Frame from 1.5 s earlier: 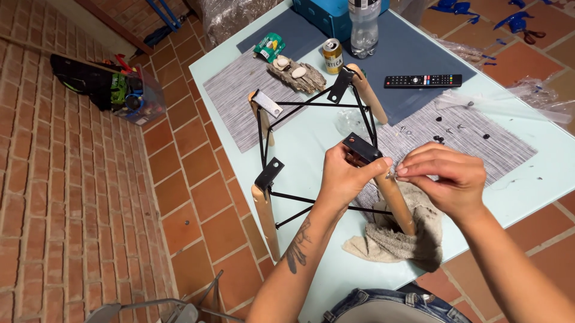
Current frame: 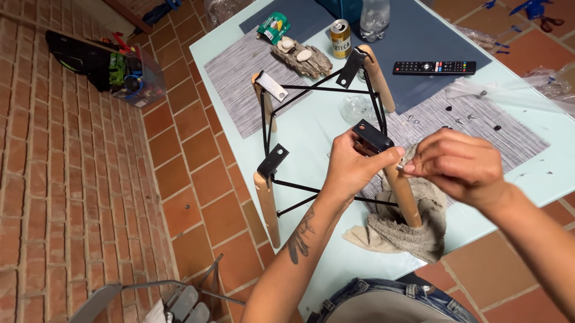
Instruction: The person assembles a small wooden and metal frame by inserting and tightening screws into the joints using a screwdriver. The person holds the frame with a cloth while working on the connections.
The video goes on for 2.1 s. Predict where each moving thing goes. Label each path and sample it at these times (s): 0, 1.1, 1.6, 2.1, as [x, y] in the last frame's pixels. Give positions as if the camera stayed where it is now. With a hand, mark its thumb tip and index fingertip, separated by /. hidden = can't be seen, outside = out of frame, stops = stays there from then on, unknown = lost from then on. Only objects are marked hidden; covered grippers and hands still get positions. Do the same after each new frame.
small metal hex key: [401, 168] [402, 164] [406, 171] [419, 173]
right hand: [415, 173]/[412, 173] [401, 163]/[413, 169] [407, 178]/[419, 166] [425, 174]/[416, 191]

